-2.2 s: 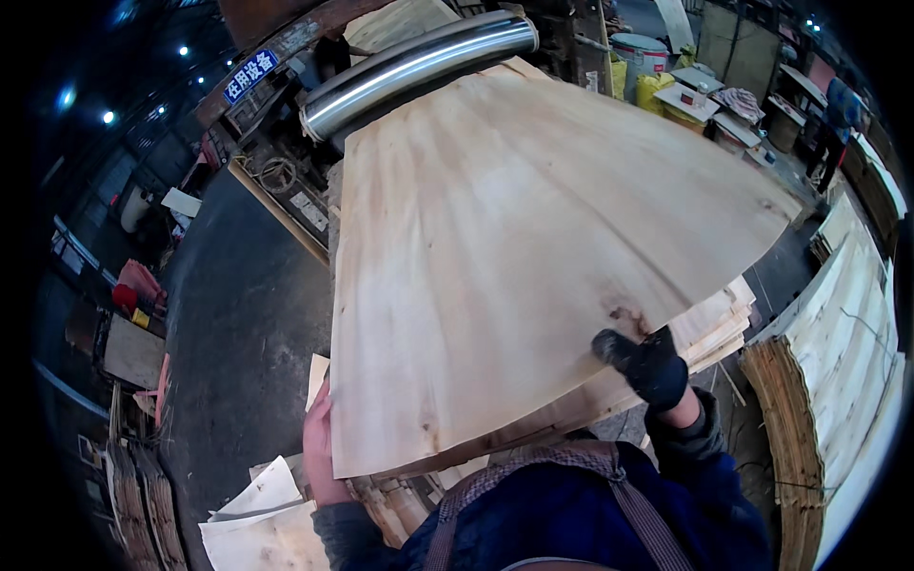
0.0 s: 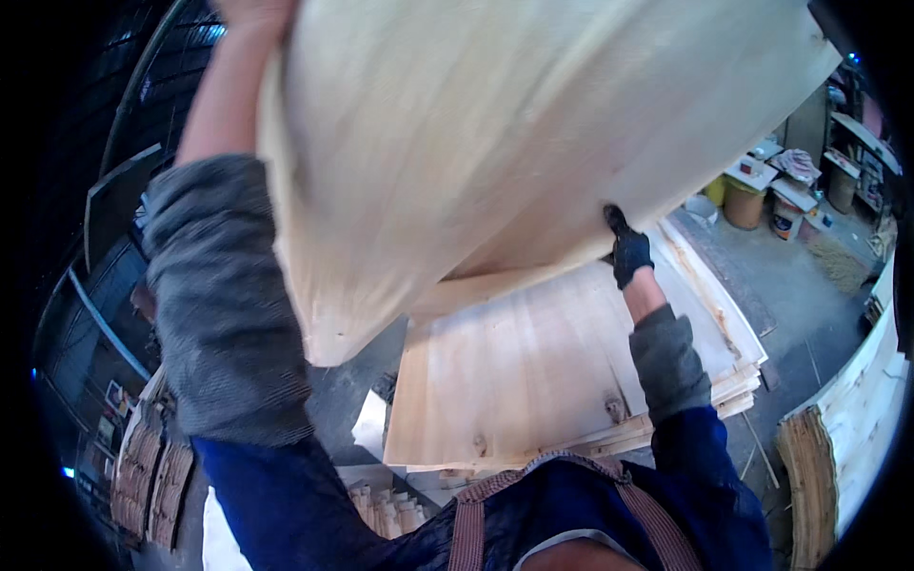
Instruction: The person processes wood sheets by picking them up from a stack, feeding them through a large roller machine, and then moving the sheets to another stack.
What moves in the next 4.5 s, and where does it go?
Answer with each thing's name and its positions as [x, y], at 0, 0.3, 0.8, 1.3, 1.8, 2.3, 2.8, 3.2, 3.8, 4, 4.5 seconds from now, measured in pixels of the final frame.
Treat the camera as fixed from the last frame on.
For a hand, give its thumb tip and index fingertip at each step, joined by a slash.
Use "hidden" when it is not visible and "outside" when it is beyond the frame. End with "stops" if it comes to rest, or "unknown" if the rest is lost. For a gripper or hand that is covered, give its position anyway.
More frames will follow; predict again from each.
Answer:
pale veneer sheet with small dark knots: [500, 128] [608, 206] [571, 278] [602, 294] [622, 297] [524, 218] [558, 299] [538, 333] [517, 353] [501, 354] [490, 335]
right hand: [608, 206]/[608, 209] [662, 320]/[658, 319] [687, 304]/[680, 298] [738, 217]/[729, 203] [635, 288]/[621, 277] [514, 56]/[509, 24] [611, 392]/[617, 364] [518, 381]/[522, 348] [432, 350]/[434, 332] [436, 411]/[443, 387] [558, 479]/[550, 493]

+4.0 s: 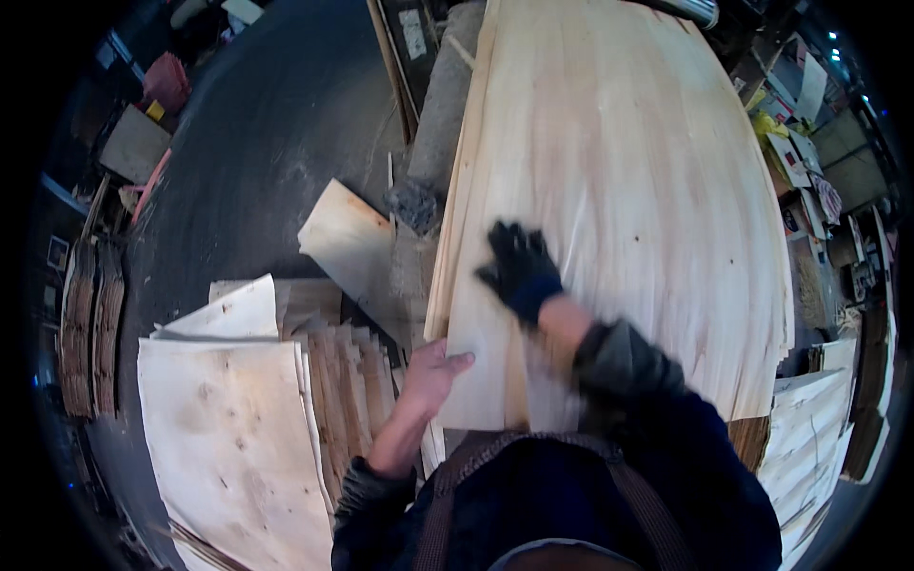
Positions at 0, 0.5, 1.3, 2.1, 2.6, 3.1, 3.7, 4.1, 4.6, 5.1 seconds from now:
pale veneer sheet with small dark knots: [614, 214] [652, 200] [651, 111] [612, 59] outside hidden hidden hidden hidden hidden
pale pinkish veneer sheet with edge knots: [719, 345] [719, 345] [719, 345] [719, 345] [719, 345] [672, 110] [704, 174] [665, 201] [632, 215] [618, 151]
left hand: [474, 358]/[477, 347] [465, 350]/[471, 337] [479, 177]/[455, 156] [532, 87]/[534, 79] [523, 77]/[516, 63] [455, 228]/[437, 199] [497, 109]/[502, 110] [702, 315]/[709, 290] [306, 345]/[290, 320] [357, 326]/[370, 311]
right hand: [483, 258]/[494, 222] [646, 398]/[624, 407] [687, 231]/[676, 249] [667, 138]/[656, 140] [715, 231]/[703, 229] [699, 292]/[680, 287] [673, 344]/[658, 350] [802, 310]/[794, 291] [723, 247]/[707, 224] [694, 176]/[670, 158]

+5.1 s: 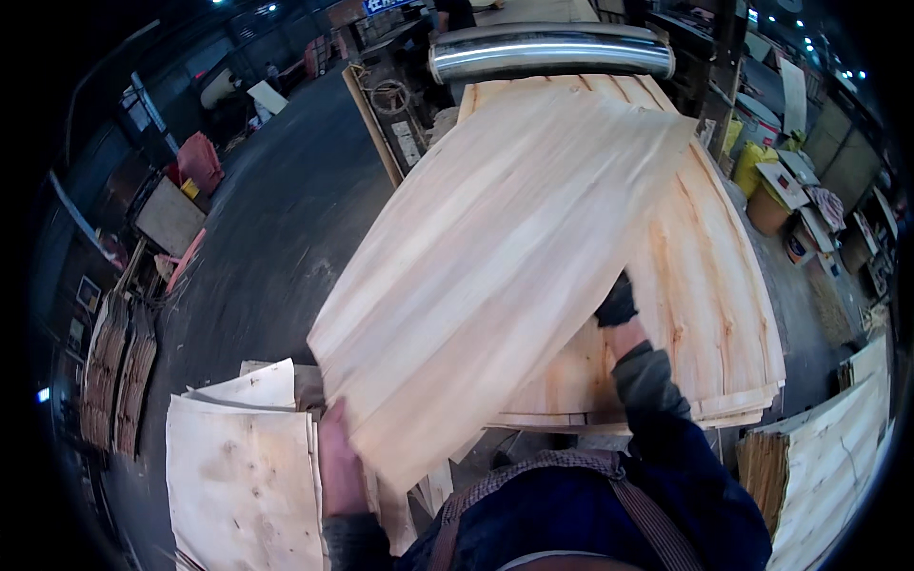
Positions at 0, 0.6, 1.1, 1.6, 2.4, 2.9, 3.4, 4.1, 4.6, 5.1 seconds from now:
pale pinkish veneer sheet with edge knots: [500, 257] [615, 245] [613, 250] [622, 242] [560, 269] [584, 258] [588, 197] [565, 153] [554, 109] [550, 71]
veneer sheet with long brown streaks: [685, 293] [685, 293] [685, 293] [685, 293] [685, 293] [685, 293] [685, 293] [685, 293] [685, 293] [579, 189]
left hand: [345, 400]/[358, 391] [472, 291]/[481, 285] [542, 278]/[577, 278] [553, 290]/[564, 292] [488, 364]/[483, 352] [458, 407]/[462, 397] [458, 312]/[447, 292] [525, 237]/[517, 216] [519, 166]/[507, 153] [428, 325]/[412, 305]
right hand: [621, 249]/[597, 237] [666, 376]/[640, 363] [664, 424]/[654, 419] [677, 446]/[668, 451] [504, 295]/[504, 273] [647, 444]/[631, 455] [654, 343]/[648, 346] [637, 249]/[635, 255] [611, 233]/[617, 215] [608, 258]/[611, 244]

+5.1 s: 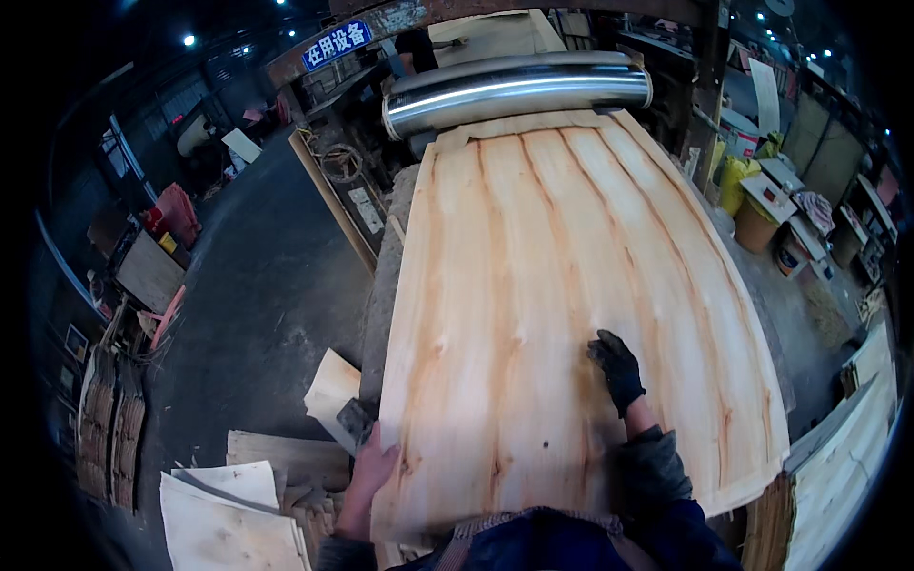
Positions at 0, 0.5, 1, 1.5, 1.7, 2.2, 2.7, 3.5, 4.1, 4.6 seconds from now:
veneer sheet with long brown streaks: [557, 300] [580, 440] [597, 393] [581, 223] [562, 185] [562, 185] hidden hidden hidden hidden
veneer sheet with many round knots: hidden hidden [667, 451] [667, 451] [667, 451] [553, 486] [591, 430] [580, 248] [585, 234] [548, 164]
orange-tan veneer sheet with splits: hidden hidden hidden hidden hidden hidden [547, 426] [547, 426] [547, 426] [579, 365]
left hand: [398, 443]/[378, 420] [379, 460]/[378, 428] [341, 403]/[349, 376] [397, 462]/[371, 441] [392, 461]/[376, 442] [363, 453]/[360, 421] [344, 431]/[342, 408] [405, 472]/[369, 450] [394, 471]/[371, 449] [376, 465]/[373, 447]
right hand: [596, 353]/[598, 334] [602, 520]/[580, 519] [654, 463]/[634, 453] [602, 290]/[596, 289] [572, 333]/[562, 329] [606, 525]/[586, 527] [646, 470]/[633, 474] [583, 320]/[575, 324] [598, 296]/[592, 301] [564, 419]/[551, 409]

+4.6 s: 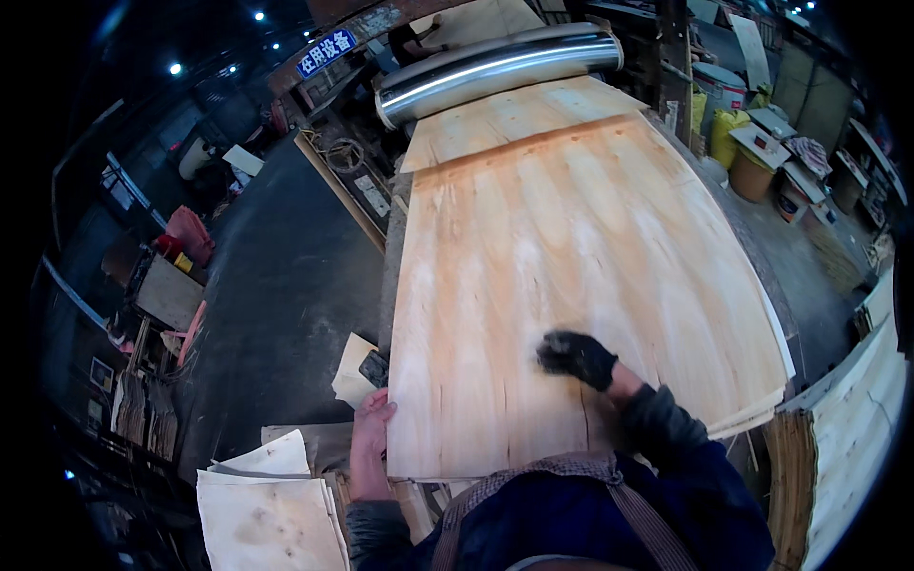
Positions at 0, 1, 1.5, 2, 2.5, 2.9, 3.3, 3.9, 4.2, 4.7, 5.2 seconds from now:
orange-tan veneer sheet with splits: [564, 285] [549, 214] [527, 146] [527, 146] hidden hidden hidden hidden hidden hidden hidden
white veneer sheet with three orange patches: hidden [555, 388] [559, 308] [528, 309] [553, 233] [555, 174] [503, 127] hidden hidden hidden hidden
white veneer sheet with one arched knot: hidden hidden hidden hidden [549, 418] [549, 418] [550, 300] [548, 294] [568, 242] [548, 152] [548, 152]
white veneer sheet with three arched knots: hidden hidden hidden hidden hidden hidden hidden hidden [561, 423] [561, 423] [546, 304]
left hand: [396, 406]/[392, 390] [421, 416]/[393, 395] [400, 406]/[399, 395] [363, 374]/[364, 362] [415, 416]/[392, 396] [410, 415]/[400, 395] [389, 410]/[386, 386] [358, 388]/[353, 362] [407, 402]/[392, 385] [415, 412]/[398, 397] [376, 396]/[371, 366]
right hand: [559, 341]/[548, 335] [603, 275]/[603, 283] [574, 368]/[563, 362] [618, 451]/[606, 457] [601, 335]/[592, 342] [577, 240]/[573, 242] [582, 420]/[566, 411] [644, 422]/[641, 436] [643, 325]/[638, 334] [574, 259]/[567, 262] [617, 446]/[596, 449]

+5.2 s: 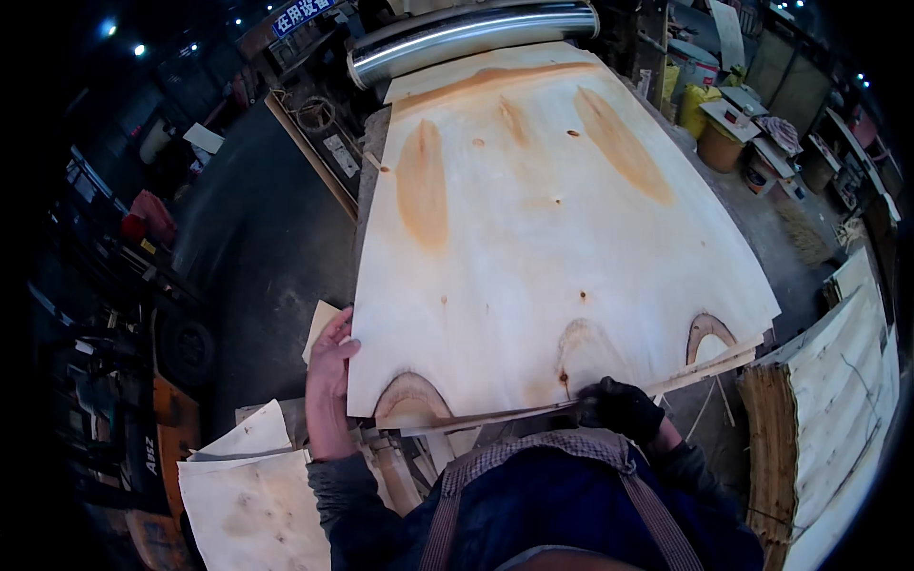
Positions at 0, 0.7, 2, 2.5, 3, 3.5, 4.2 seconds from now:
white veneer sheet with three arched knots: [536, 236] [549, 167] [487, 51] hidden hidden hidden hidden
white veneer sheet with central crack: hidden [547, 351] [536, 216] [560, 196] [564, 206] [555, 197] [564, 198]
left hand: [359, 345]/[353, 314] [389, 366]/[362, 350] [334, 335]/[325, 302] [400, 356]/[386, 342] [414, 361]/[394, 345] [435, 327]/[412, 315] [435, 336]/[415, 324]
right hand: [611, 382]/[589, 387] [609, 251]/[605, 257] [631, 359]/[634, 366] [623, 310]/[615, 319] [628, 368]/[623, 373] [669, 289]/[673, 275] [639, 305]/[646, 286]

